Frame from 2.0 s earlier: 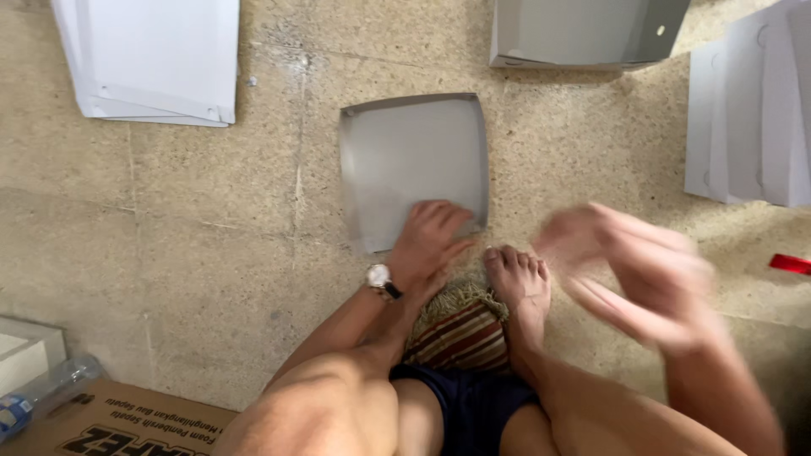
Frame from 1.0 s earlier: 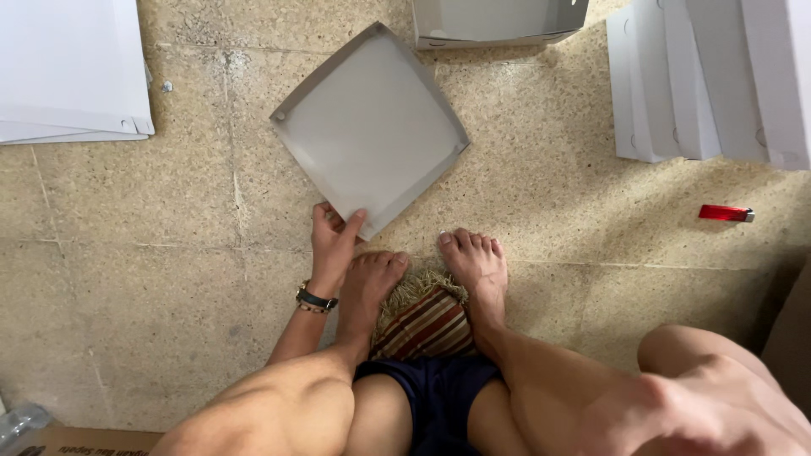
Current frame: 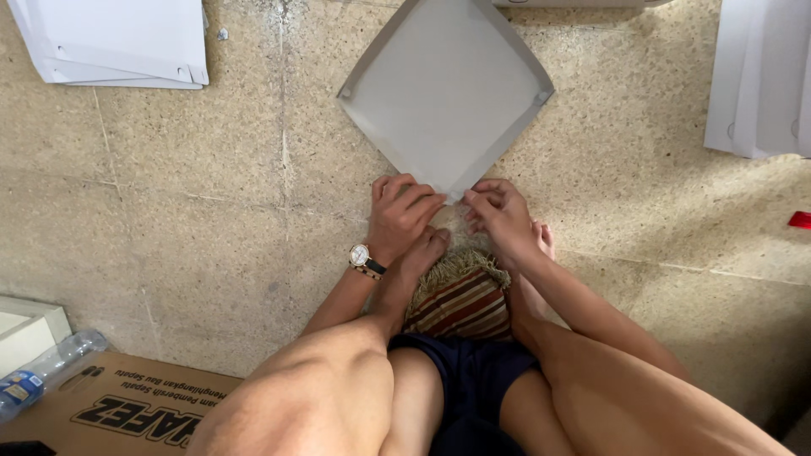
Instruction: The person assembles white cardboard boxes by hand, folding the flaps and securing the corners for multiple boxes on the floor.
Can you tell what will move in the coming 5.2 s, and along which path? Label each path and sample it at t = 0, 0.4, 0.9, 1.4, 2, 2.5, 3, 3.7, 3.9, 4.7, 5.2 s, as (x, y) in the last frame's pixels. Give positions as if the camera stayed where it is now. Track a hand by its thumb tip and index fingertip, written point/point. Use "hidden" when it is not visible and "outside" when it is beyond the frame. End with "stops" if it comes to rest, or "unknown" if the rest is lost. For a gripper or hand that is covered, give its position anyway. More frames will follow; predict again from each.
shallow white cardboard box lid with grey inside: (446, 94) (448, 90) (421, 94) (406, 100) (405, 100) (397, 102) (390, 118) (420, 124) (422, 123) (419, 122) (453, 136)
left hand: (447, 200)/(443, 197) (450, 195)/(446, 190) (462, 188)/(456, 183) (460, 192)/(453, 183) (461, 192)/(455, 182) (465, 193)/(457, 180) (458, 196)/(460, 185) (429, 200)/(427, 203) (430, 198)/(424, 196) (374, 168)/(322, 134) (398, 195)/(375, 162)
right hand: (468, 190)/(480, 187) (466, 193)/(463, 203) (471, 186)/(465, 187) (465, 185)/(459, 187) (461, 184)/(455, 186) (468, 184)/(452, 184) (476, 200)/(460, 166) (449, 200)/(459, 201) (450, 193)/(462, 191) (502, 153)/(520, 131) (520, 186)/(541, 149)

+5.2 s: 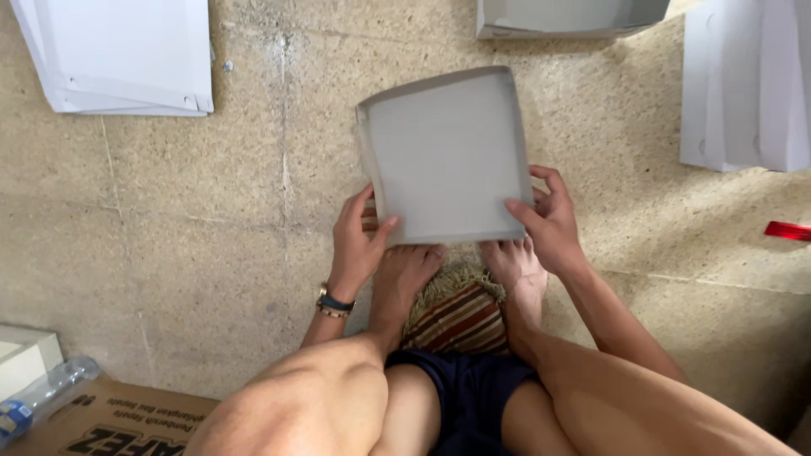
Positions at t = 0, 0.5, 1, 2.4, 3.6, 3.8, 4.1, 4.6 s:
shallow white cardboard box lid with grey inside: (445, 160) (731, 71) outside (530, 140) (512, 122) stops
deep cardboard box base with grey inside: (570, 13) outside (494, 100) (435, 127) hidden hidden hidden hidden
left hand: (394, 215)/(371, 185) (492, 82)/(518, 16) (425, 196)/(423, 174) (397, 149)/(404, 128) (426, 180)/(407, 154) (432, 182)/(411, 156) (440, 184)/(414, 156) (440, 200)/(417, 143)
right hand: (509, 205)/(527, 170) (760, 217)/(785, 160) (740, 204)/(748, 200) (599, 173)/(604, 145) (574, 155)/(607, 118) (566, 164)/(614, 120) (570, 159)/(608, 114) (553, 166)/(594, 114)

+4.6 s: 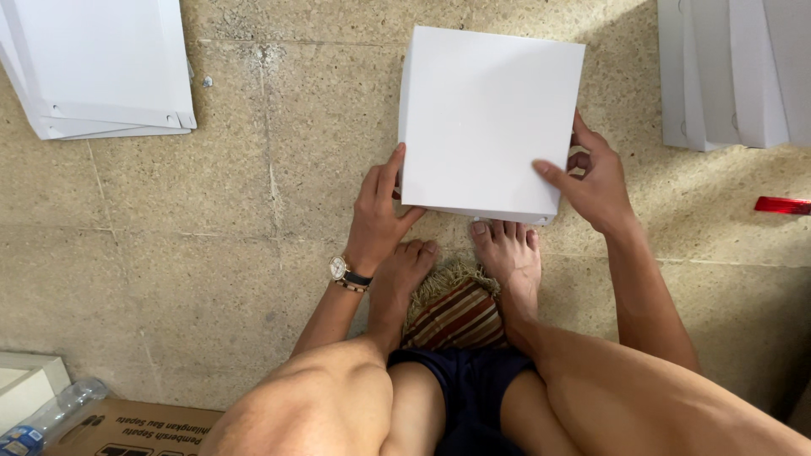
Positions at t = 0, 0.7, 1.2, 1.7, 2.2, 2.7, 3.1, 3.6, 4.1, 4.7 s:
shallow white cardboard box lid with grey inside: (490, 120) (496, 119) (493, 122) (491, 124) (498, 121) (427, 236) (516, 208) (524, 230) (498, 241) (495, 233)
left hand: (427, 202)/(398, 147) (435, 214)/(404, 150) (416, 202)/(408, 164) (414, 200)/(412, 170) (423, 209)/(396, 160) (235, 231)/(252, 235) (401, 195)/(383, 169) (469, 172)/(462, 138) (459, 159)/(463, 151) (451, 158)/(456, 151)
right hand: (535, 160)/(573, 106) (537, 216)/(589, 108) (523, 219)/(581, 109) (545, 225)/(590, 122) (591, 215)/(624, 131) (611, 226)/(626, 183) (601, 93)/(601, 73) (519, 132)/(506, 125) (493, 145)/(492, 142) (498, 140)/(494, 134)

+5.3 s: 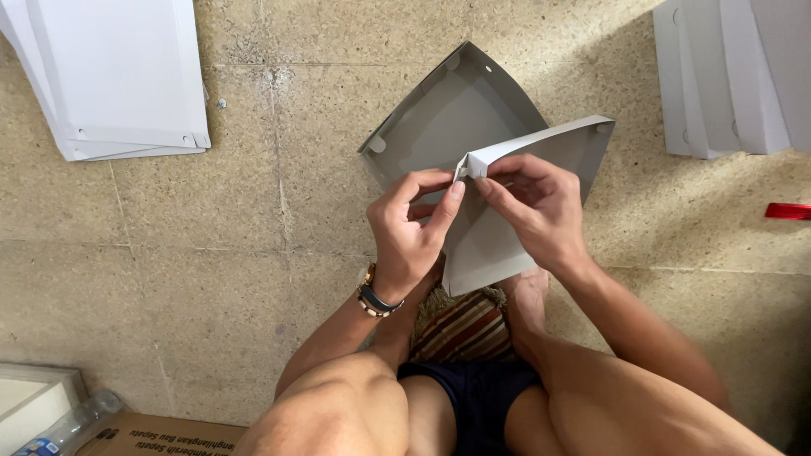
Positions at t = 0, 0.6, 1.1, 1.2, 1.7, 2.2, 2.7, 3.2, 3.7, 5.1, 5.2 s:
shallow white cardboard box lid with grey inside: (522, 203) (536, 182) (538, 169) (542, 165) (543, 166) (545, 169) (593, 169) (602, 156) (607, 134) (454, 135) (449, 138)
left hand: (459, 186)/(452, 178) (458, 189)/(456, 182) (465, 194)/(455, 181) (468, 193)/(457, 179) (457, 197)/(459, 180) (470, 180)/(500, 186) (515, 207)/(526, 219) (522, 219)/(524, 216) (517, 231)/(524, 233) (394, 192)/(354, 168) (392, 194)/(336, 164)
right hand: (479, 182)/(485, 174) (476, 182)/(480, 177) (474, 189)/(471, 183) (476, 187)/(470, 183) (471, 195)/(482, 184) (487, 207)/(493, 204) (520, 225)/(523, 226) (524, 232)/(528, 225) (529, 234)/(523, 243) (441, 47)/(451, 24) (437, 50)/(448, 30)

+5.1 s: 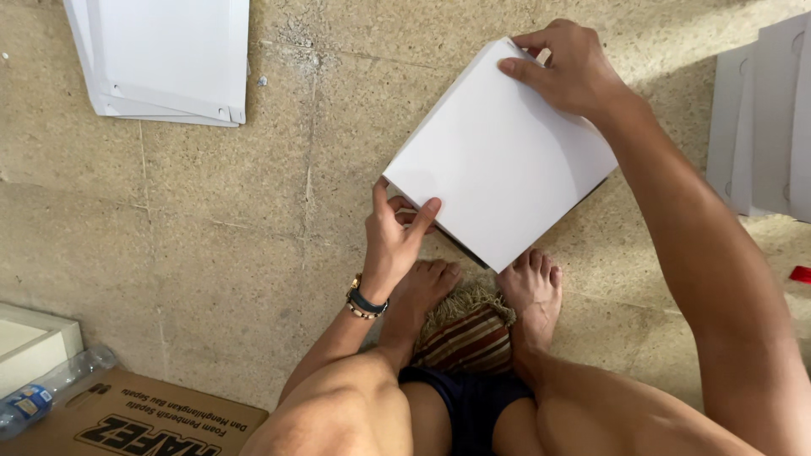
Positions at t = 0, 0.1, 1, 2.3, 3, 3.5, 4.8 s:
shallow white cardboard box lid with grey inside: (502, 155) (497, 156) (541, 220) (582, 147) (580, 149) (581, 154) (610, 175)
left hand: (436, 204)/(396, 171) (433, 206)/(378, 165) (427, 209)/(398, 160) (529, 216)/(529, 214) (524, 218)/(524, 220) (519, 226)/(523, 229) (508, 225)/(504, 233)
right hand: (503, 63)/(516, 41) (500, 66)/(512, 45) (696, 298)/(716, 216) (542, 223)/(544, 237) (539, 222)/(541, 237) (538, 226)/(545, 228) (515, 233)/(512, 233)

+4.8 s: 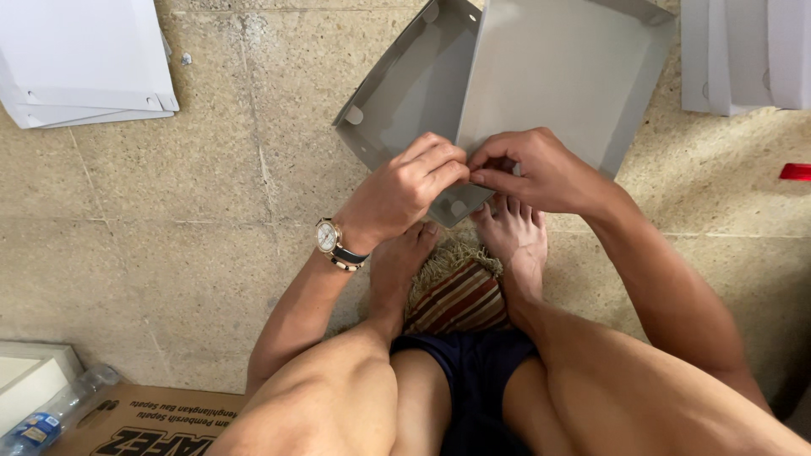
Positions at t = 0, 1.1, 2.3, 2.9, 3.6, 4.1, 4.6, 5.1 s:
shallow white cardboard box lid with grey inside: (564, 89) (577, 93) (581, 113) (573, 111) (571, 98) (569, 104) (571, 101) (567, 115)
left hand: (460, 167)/(459, 176) (459, 188)/(467, 172) (449, 183)/(466, 176) (456, 170)/(460, 178) (481, 174)/(483, 173) (490, 187)/(488, 179) (475, 175)/(488, 181) (485, 188)/(503, 199)
right hand: (474, 175)/(471, 176) (472, 176)/(469, 177) (466, 174)/(464, 178) (468, 193)/(465, 184) (487, 185)/(486, 186) (510, 188)/(511, 180) (512, 188)/(514, 197) (510, 194)/(510, 190)

